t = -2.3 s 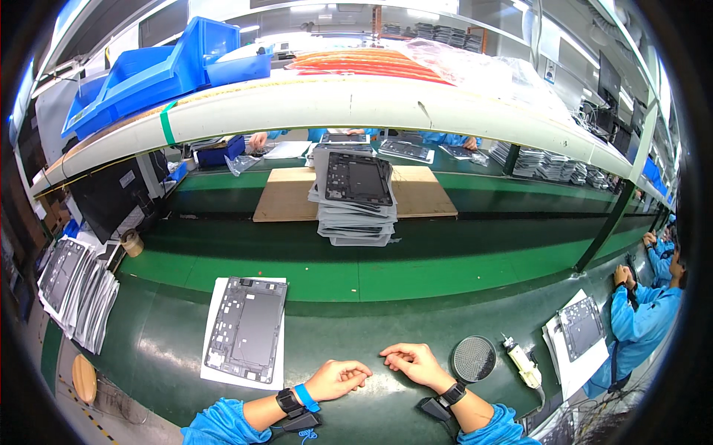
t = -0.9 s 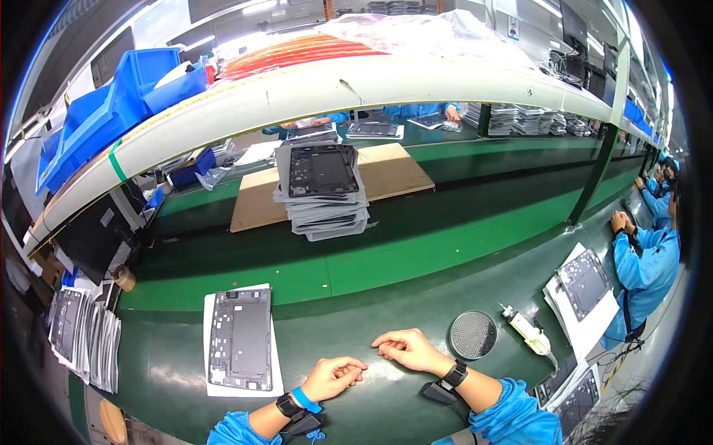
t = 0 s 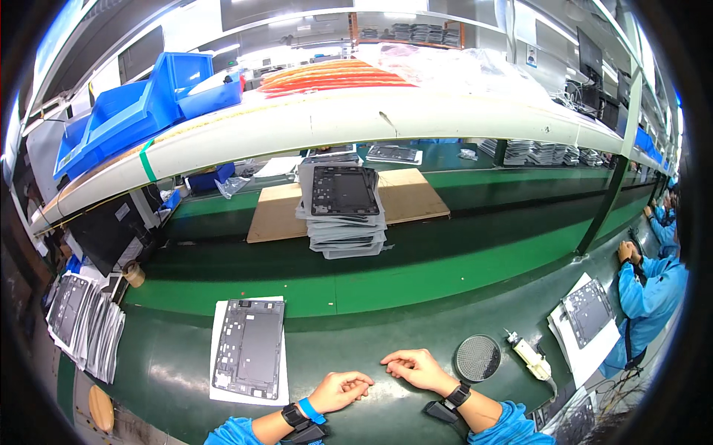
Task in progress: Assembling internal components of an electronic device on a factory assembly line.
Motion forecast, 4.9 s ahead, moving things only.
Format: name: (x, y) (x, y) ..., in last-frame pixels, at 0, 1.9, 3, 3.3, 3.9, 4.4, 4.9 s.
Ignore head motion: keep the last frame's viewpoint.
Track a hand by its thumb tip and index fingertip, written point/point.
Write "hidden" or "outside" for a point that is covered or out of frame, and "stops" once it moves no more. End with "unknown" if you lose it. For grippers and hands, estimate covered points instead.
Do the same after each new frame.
left hand: (367, 385)/(373, 383) (346, 388)/(351, 375) (368, 385)/(376, 380) stops

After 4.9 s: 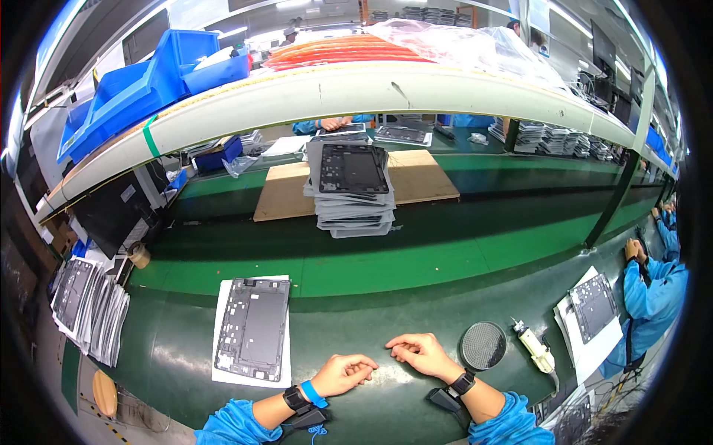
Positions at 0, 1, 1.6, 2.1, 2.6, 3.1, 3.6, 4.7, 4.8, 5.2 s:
right hand: (395, 350)/(388, 345) (393, 351)/(386, 345) (391, 351)/(386, 344) (394, 351)/(386, 345) (393, 352)/(386, 345) (392, 351)/(385, 343) (504, 419)/(410, 393) (487, 443)/(443, 436) outside/(443, 442) outside/(453, 439)

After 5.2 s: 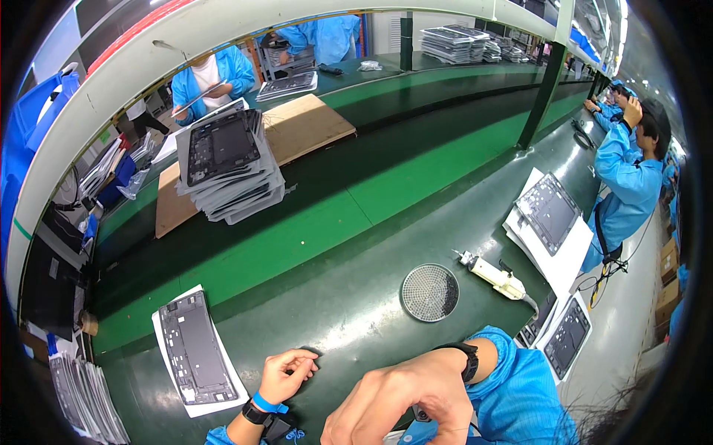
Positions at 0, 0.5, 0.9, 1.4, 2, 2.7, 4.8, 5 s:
right hand: outside (340, 303)/(310, 307) (339, 302)/(322, 308) (332, 350)/(338, 352) (329, 329)/(341, 346) (330, 342)/(328, 342) (325, 338)/(327, 346) (326, 331)/(335, 345)

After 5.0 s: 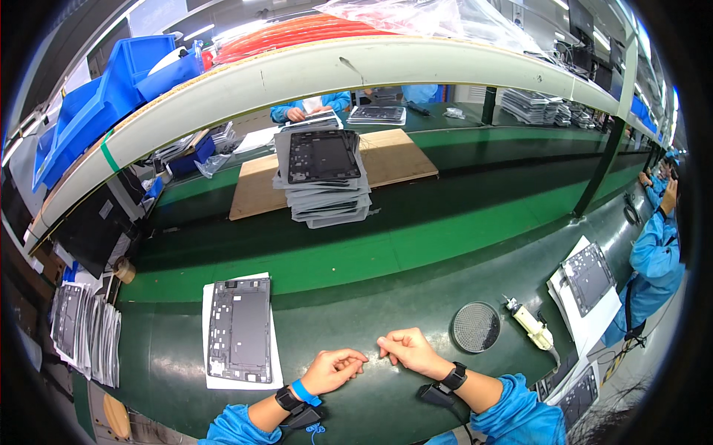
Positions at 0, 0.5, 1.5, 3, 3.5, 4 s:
right hand: (380, 340)/(381, 356) (370, 365)/(379, 365) (371, 359)/(376, 362) (369, 365)/(375, 362) (369, 365)/(375, 361) unknown

